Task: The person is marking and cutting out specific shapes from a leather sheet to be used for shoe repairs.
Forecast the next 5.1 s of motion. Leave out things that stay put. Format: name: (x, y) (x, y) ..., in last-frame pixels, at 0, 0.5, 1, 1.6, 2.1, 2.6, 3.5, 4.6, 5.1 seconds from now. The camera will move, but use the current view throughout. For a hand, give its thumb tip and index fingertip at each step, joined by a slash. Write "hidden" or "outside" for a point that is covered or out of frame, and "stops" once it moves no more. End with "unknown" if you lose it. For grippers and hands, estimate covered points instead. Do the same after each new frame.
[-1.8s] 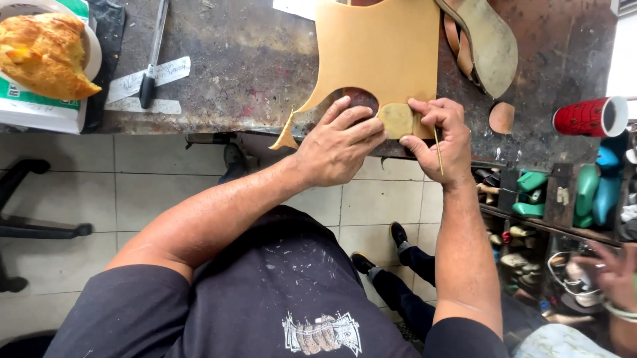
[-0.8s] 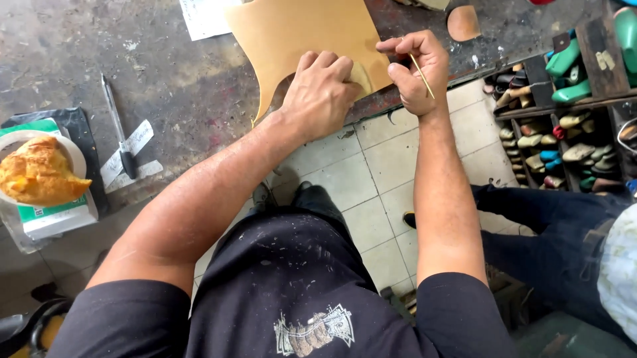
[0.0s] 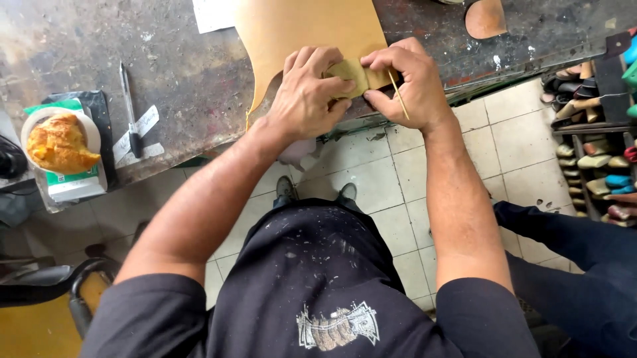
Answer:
thin brass marking stick: (398, 94) (396, 95) (392, 86) (381, 88) (390, 82) (420, 64) (387, 45) (394, 64) (381, 37)
left hand: (346, 101)/(351, 89) (345, 100)/(351, 87) (362, 123)/(354, 102) (350, 130)/(356, 92) (344, 130)/(354, 94) (333, 122)/(341, 112) (345, 125)/(349, 90) (333, 131)/(347, 94) (348, 117)/(349, 91)
right hand: (370, 93)/(373, 71) (367, 95)/(374, 71) (358, 90)/(366, 63) (341, 96)/(355, 68) (351, 94)/(361, 62) (392, 62)/(389, 63) (371, 48)/(369, 49) (376, 75)/(381, 71) (360, 46)/(368, 44)

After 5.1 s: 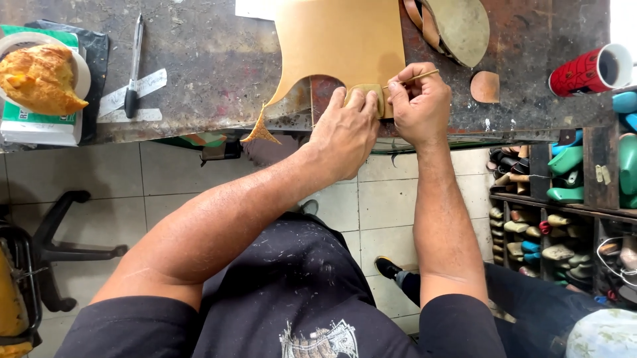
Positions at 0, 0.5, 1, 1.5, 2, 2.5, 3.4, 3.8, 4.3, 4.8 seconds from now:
yellowish heel-shaped template: (366, 97) (367, 95) (365, 96) (364, 104) (366, 106) (364, 102) (368, 94) (375, 102) (373, 106) (371, 110)
thin brass marking stick: (413, 79) (395, 58) (360, 60) (354, 70) (352, 78) (369, 63) (415, 74) (420, 117) (397, 129) (346, 120)
left hand: (365, 139)/(369, 115) (381, 127)/(382, 100) (384, 126)/(382, 106) (377, 134)/(379, 126) (373, 135)/(379, 129) (385, 127)/(386, 107) (374, 141)/(384, 109) (353, 126)/(354, 127) (382, 111)/(360, 109) (362, 89)/(373, 96)
right hand: (393, 80)/(400, 81) (379, 70)/(385, 59) (358, 71)/(355, 68) (350, 87)/(349, 81) (350, 95)/(344, 93) (357, 77)/(361, 70) (397, 79)/(403, 78) (401, 114)/(412, 114) (377, 122)/(385, 122) (343, 103)/(341, 109)

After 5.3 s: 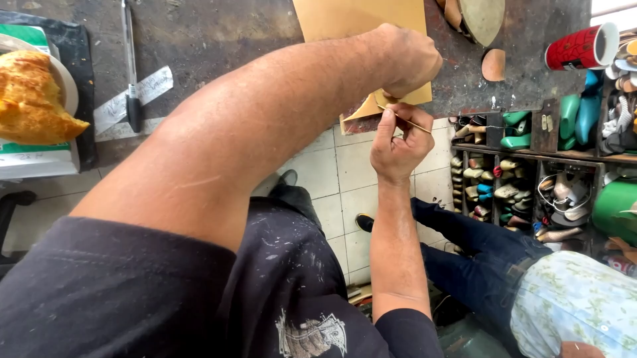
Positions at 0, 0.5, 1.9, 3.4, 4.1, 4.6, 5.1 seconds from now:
yellowish heel-shaped template: (390, 98) hidden hidden (402, 103) stops
folded pink and white banknote: hidden hidden hidden (381, 200) (534, 293) (548, 289) (549, 260)
left hand: (384, 92)/(403, 84) (418, 90)/(413, 96) (205, 148)/(203, 149) (290, 229)/(294, 200) unknown
right hand: (391, 112)/(398, 110) (391, 172)/(388, 180) (198, 63)/(224, 47) (390, 209)/(386, 202) (534, 293)/(533, 296) (552, 289)/(549, 295) (559, 301)/(545, 293)

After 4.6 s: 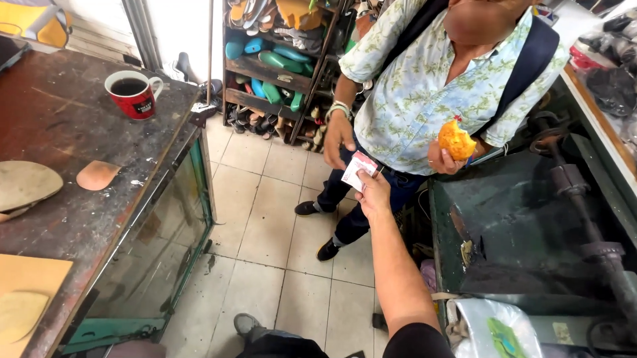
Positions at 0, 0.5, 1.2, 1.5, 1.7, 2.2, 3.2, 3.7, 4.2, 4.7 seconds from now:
tan leather sheet: (20, 278) (20, 278) (20, 278) (20, 278) (20, 278) outside outside outside (11, 278) (11, 278)
yellowish heel-shaped template: (17, 315) (17, 315) (17, 315) (17, 315) (17, 315) (2, 324) outside outside outside outside
thin brass marking stick: hidden hidden (209, 292) (99, 262) (67, 248) (44, 255) (43, 255) outside (15, 288) (7, 304)
folded pink and white banknote: (359, 170) (335, 158) (335, 158) (335, 158) (335, 158) hidden hidden hidden hidden hidden
right hand: (358, 168)/(364, 172) (378, 162)/(371, 167) (198, 293)/(191, 298) (84, 285)/(78, 276) (60, 270)/(50, 262) (47, 277)/(32, 270) (35, 269)/(23, 274) outside outside/(13, 290) (8, 332)/(0, 317)

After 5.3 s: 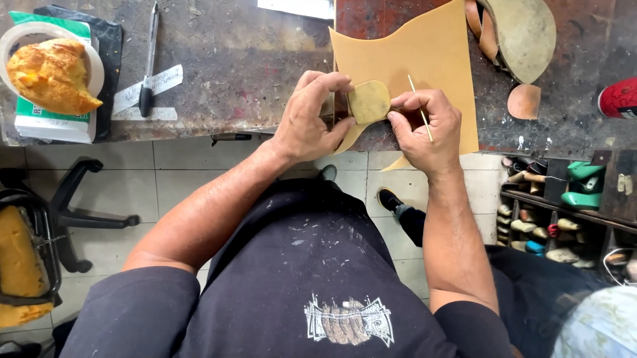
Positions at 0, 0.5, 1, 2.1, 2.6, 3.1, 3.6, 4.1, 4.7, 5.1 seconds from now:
tan leather sheet: (413, 72) (413, 72) (413, 72) (413, 72) (413, 72) (413, 72) (413, 72) (404, 80) (411, 85) (411, 85)
yellowish heel-shaped template: (369, 101) (365, 102) (370, 114) (367, 117) (366, 117) (366, 116) (367, 116) (378, 109) stops
thin brass marking stick: (421, 108) (417, 107) (423, 121) (416, 124) (416, 124) (417, 124) (414, 122) (427, 119) (387, 154) (379, 144)
left hand: (349, 120)/(348, 80) (345, 116)/(341, 86) (347, 126)/(347, 100) (346, 130)/(342, 103) (347, 130)/(341, 104) (347, 130)/(342, 105) (346, 130)/(352, 113) (366, 116)/(355, 120) (370, 81)/(373, 81) (369, 101)/(384, 82)
right hand: (390, 111)/(407, 109) (384, 113)/(406, 105) (395, 122)/(411, 121) (387, 127)/(403, 127) (387, 127)/(402, 126) (388, 126)/(402, 125) (387, 126)/(401, 124) (412, 122)/(403, 121) (385, 151)/(382, 155) (370, 142)/(374, 142)

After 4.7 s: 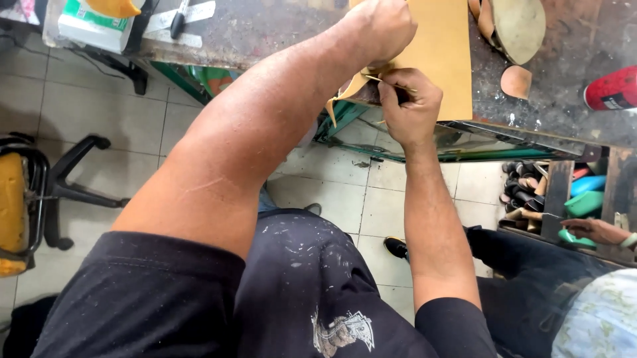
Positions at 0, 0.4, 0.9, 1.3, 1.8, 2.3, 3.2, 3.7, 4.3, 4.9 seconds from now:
yellowish heel-shaped template: (384, 67) (384, 70) (386, 65) (388, 61) (390, 55) (373, 51) (368, 47) (373, 63) hidden hidden
thin brass marking stick: (388, 84) (382, 74) (395, 70) (410, 66) (425, 56) (414, 3) outside (363, 6) (356, 43) (359, 35)
left hand: (379, 43)/(382, 43) (376, 63)/(392, 47) (388, 50)/(389, 57) (383, 48)/(384, 59) (385, 57)/(371, 64) (389, 84)/(386, 57) (393, 89)/(391, 59) (393, 94)/(396, 68) (383, 109)/(392, 99) (389, 106)/(395, 91)
right hand: (387, 80)/(383, 83) (374, 70)/(377, 72) (391, 62)/(394, 69) (397, 59)/(400, 64) (416, 50)/(419, 53) (400, 10)/(406, 5) (371, 7)/(374, 1) (369, 18)/(359, 14) (365, 52)/(353, 47) (370, 48)/(356, 44)

